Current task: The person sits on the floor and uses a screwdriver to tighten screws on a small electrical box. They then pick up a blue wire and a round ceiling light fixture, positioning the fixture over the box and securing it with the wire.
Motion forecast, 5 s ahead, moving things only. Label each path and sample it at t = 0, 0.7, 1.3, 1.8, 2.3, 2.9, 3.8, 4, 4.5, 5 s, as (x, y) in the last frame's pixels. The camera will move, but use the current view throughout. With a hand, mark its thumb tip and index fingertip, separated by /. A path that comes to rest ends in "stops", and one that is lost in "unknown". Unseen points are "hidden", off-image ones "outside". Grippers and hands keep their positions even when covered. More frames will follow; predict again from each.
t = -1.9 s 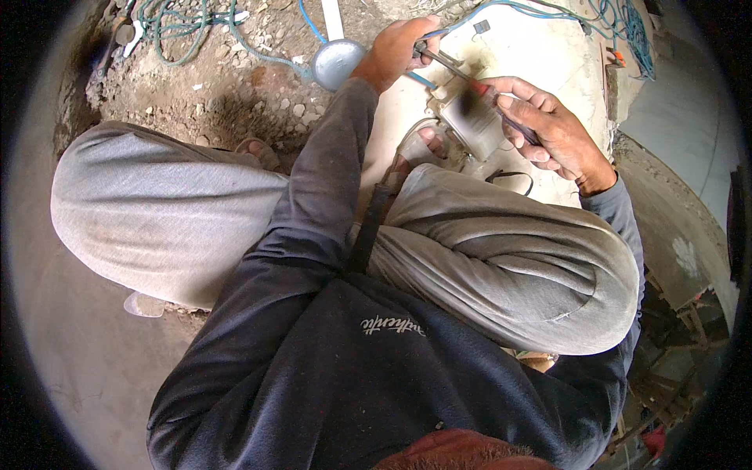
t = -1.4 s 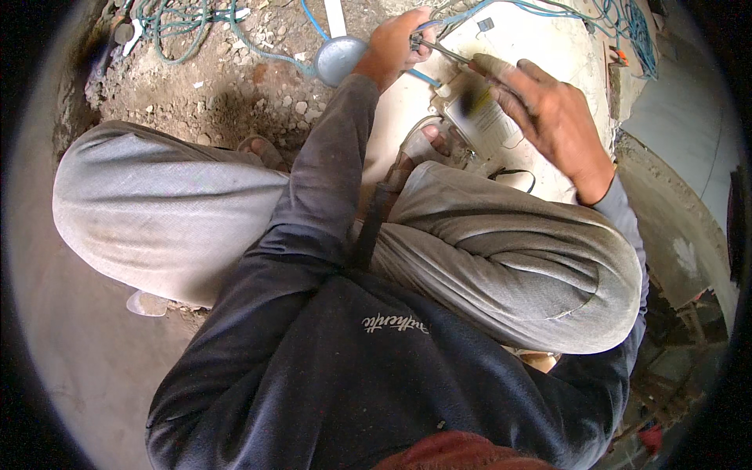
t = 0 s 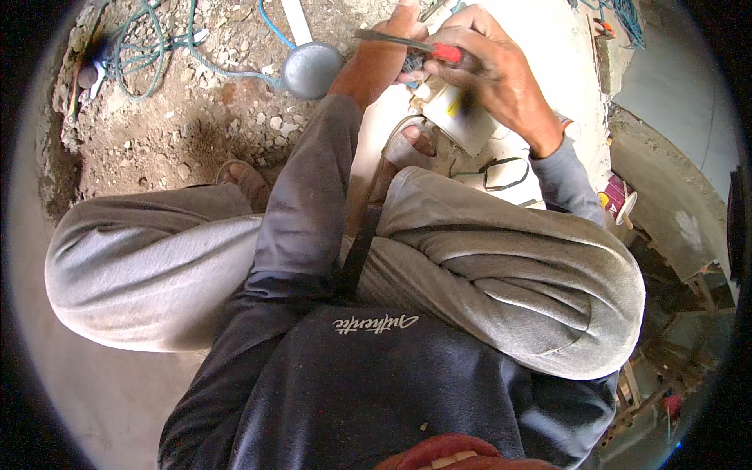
red-collared screwdriver: (444, 53) (449, 27) (481, 19) (507, 10) (461, 52) (452, 60) (411, 62) (418, 63) (437, 93) (436, 97)
small grey terminal block: (414, 59) (426, 49) (439, 51) (409, 20) (389, 11) (393, 14) (364, 24) (358, 26) (382, 51) (390, 51)
long blue cable: (456, 8) hidden hidden hidden hidden hidden (381, 2) (379, 2) (403, 23) (409, 24)
left hand: (400, 14)/(412, 34) (428, 33)/(422, 37) (437, 16)/(450, 48) outside/(432, 15) (404, 13)/outside outside/(406, 9) (366, 16)/(368, 16) outside/(369, 8) (392, 18)/(393, 59) (390, 27)/(380, 61)
right hand: (443, 65)/(441, 43) (461, 43)/(460, 26) (467, 36)/(466, 31) (504, 38)/(510, 36) (492, 66)/(470, 81) (481, 70)/(463, 88) (428, 73)/(423, 69) (440, 75)/(427, 78) (459, 103)/(448, 109) (450, 103)/(451, 113)

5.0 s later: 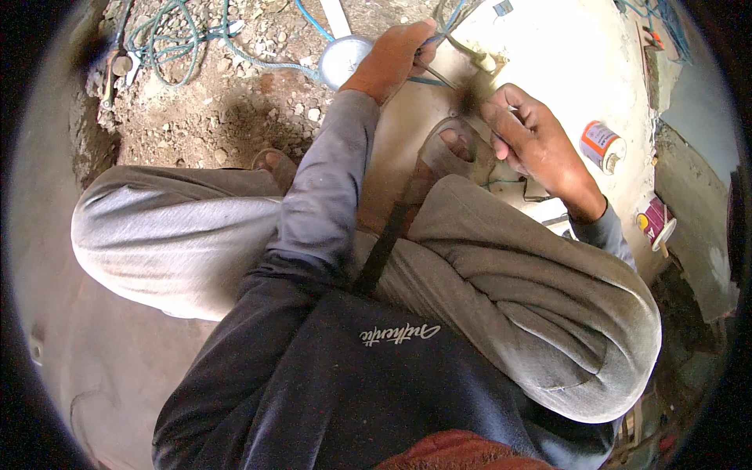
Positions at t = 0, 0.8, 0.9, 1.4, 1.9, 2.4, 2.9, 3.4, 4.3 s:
red-collared screwdriver: (475, 102) (504, 107) (505, 109) (480, 82) (477, 84) (473, 80) (458, 79) (468, 88) (495, 91)
small grey terminal block: (429, 49) (443, 50) (447, 51) (436, 48) (427, 46) (417, 40) (405, 45) (422, 48) (426, 51)
long blue cable: (450, 21) (471, 8) (475, 10) (451, 16) (447, 19) (439, 13) (437, 13) (446, 18) (450, 20)
left hand: (429, 23)/(419, 59) (444, 4)/(456, 59) (449, 8)/(458, 59) (431, 25)/(436, 51) (428, 30)/(432, 24) (430, 33)/(425, 16) (407, 21)/(408, 21) (399, 14)/(426, 27) (401, 11)/(438, 39)
right hand: (489, 109)/(490, 120) (540, 111)/(510, 130) (536, 113)/(510, 134) (501, 106)/(510, 87) (499, 97)/(476, 90) (526, 90)/(491, 91) (484, 112)/(477, 73) (492, 125)/(491, 81) (510, 114)/(515, 84)

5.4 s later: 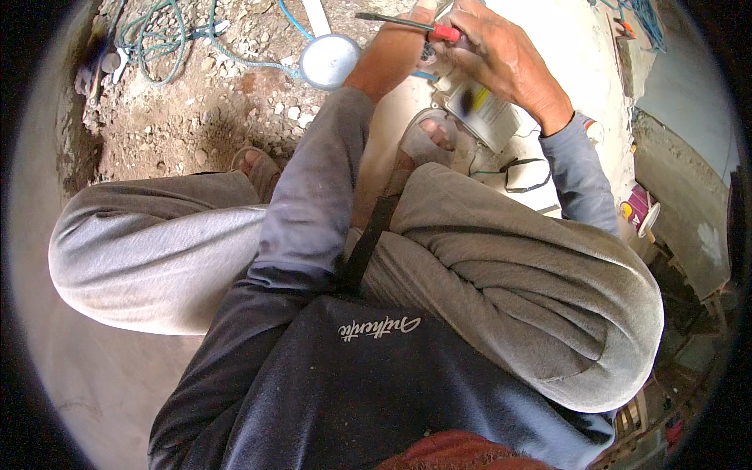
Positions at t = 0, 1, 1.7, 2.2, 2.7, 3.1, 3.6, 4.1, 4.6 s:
red-collared screwdriver: (444, 33) (531, 21) outside (605, 55) (575, 49) (565, 36) (527, 26) hidden hidden
small grey terminal block: hidden (430, 43) (436, 42) (437, 40) (405, 17) hidden hidden hidden hidden
white electrical box with yellow label: (482, 113) (482, 113) (482, 113) (482, 113) (482, 113) (482, 113) (482, 113) (490, 98) (486, 154)
long blue cable: hidden (486, 4) outside (545, 17) (516, 14) outside (551, 2) outside outside
left hand: (429, 15)/(434, 28) (438, 17)/(460, 33) (445, 9)/(460, 27) (445, 8)/(457, 22) outside (362, 12)/(353, 4) outside outside outside
right hand: (450, 49)/(450, 30) outside (474, 4)/(474, 16) (600, 30)/(594, 31) (560, 43)/(547, 32) (542, 35)/(525, 21) (507, 21)/(486, 24) (424, 46)/(424, 22) (508, 98)/(515, 101)

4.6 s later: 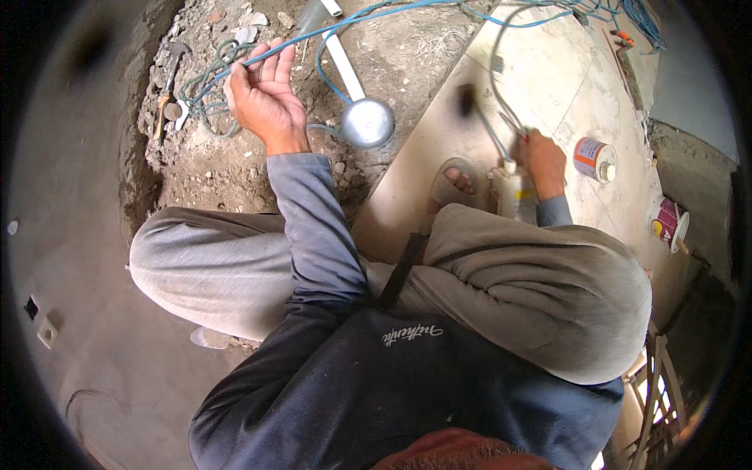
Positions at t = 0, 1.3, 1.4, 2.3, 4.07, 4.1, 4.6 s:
long blue cable: (294, 41) (295, 128) (314, 27) (404, 44) (365, 16) (350, 10) (268, 8)
dark power cord with plug: (493, 65) (575, 83) (581, 94) (441, 81) (577, 159) (577, 156) (542, 60)
left hand: (233, 69)/(244, 62) (54, 321)/(52, 321) (48, 303)/(46, 304) (330, 68)/(318, 88) (265, 16)/(277, 27) (244, 15)/(262, 27) unknown
right hand: (524, 139)/(531, 141) (589, 57)/(594, 46) (585, 51)/(591, 37) (486, 77)/(492, 52) (655, 214)/(644, 202) (655, 214)/(643, 204) outside

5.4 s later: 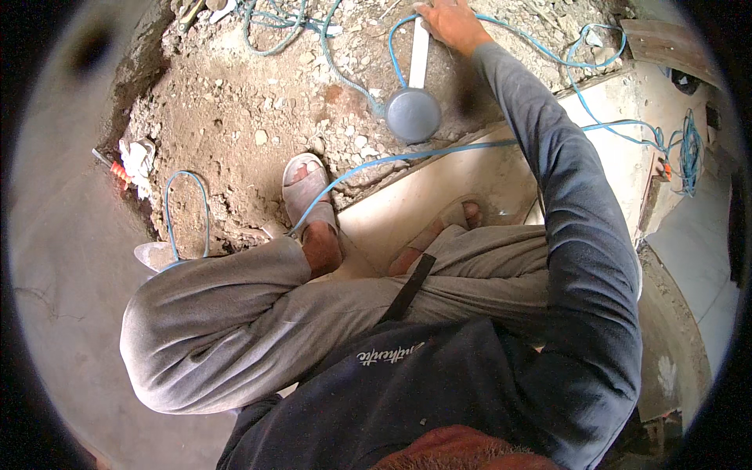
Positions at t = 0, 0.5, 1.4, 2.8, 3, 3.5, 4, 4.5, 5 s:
long blue cable: (411, 155) (410, 136) (415, 130) (483, 134) (476, 142) (455, 144) (437, 144) (391, 151) (403, 145)
left hand: (230, 232)/(237, 226) (248, 235)/(246, 224) (411, 115)/(410, 83) (408, 118)/(411, 84) (410, 118)/(413, 84) (376, 116)/(380, 107) (367, 130)/(370, 122) (388, 130)/(389, 129) (390, 125)/(384, 123)
right hand: (426, 15)/(425, 8) (450, 35)/(448, 26) (461, 94)/(456, 89) (449, 134)/(454, 133) (434, 137)/(439, 140) (392, 150)/(400, 150) (376, 149)/(376, 148) (389, 109)/(387, 100) (431, 77)/(434, 69)

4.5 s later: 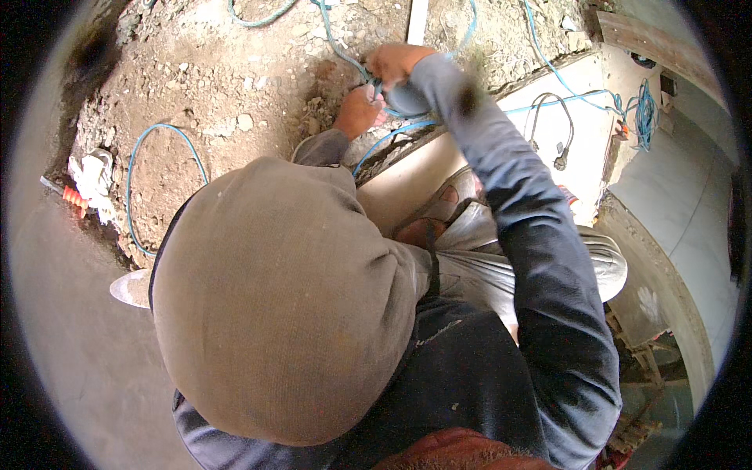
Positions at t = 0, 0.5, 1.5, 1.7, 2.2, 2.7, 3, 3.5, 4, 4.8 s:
long blue cable: (417, 125) (431, 121) (434, 120) (437, 121) (449, 118) (483, 133) (494, 120) (469, 118) stops
blue-green rope: (288, 9) (288, 9) (288, 9) (288, 9) outside outside outside outside (463, 39) (426, 15)
left hand: (381, 103)/(380, 102) (383, 98)/(374, 97) (380, 91)/(381, 77) (380, 88)/(381, 75) (364, 75)/(356, 72) (353, 54)/(353, 61) (356, 49)/(352, 50) (376, 54)/(373, 46) (390, 54)/(389, 49) (378, 38)/(374, 38)
right hand: (386, 82)/(382, 73) (428, 51)/(430, 44) (491, 88)/(476, 69) (483, 88)/(469, 73) (483, 75)/(488, 66) (587, 208)/(590, 215) (578, 146)/(571, 134) (405, 27)/(394, 24) (578, 82)/(581, 78) (450, 39)/(456, 30)

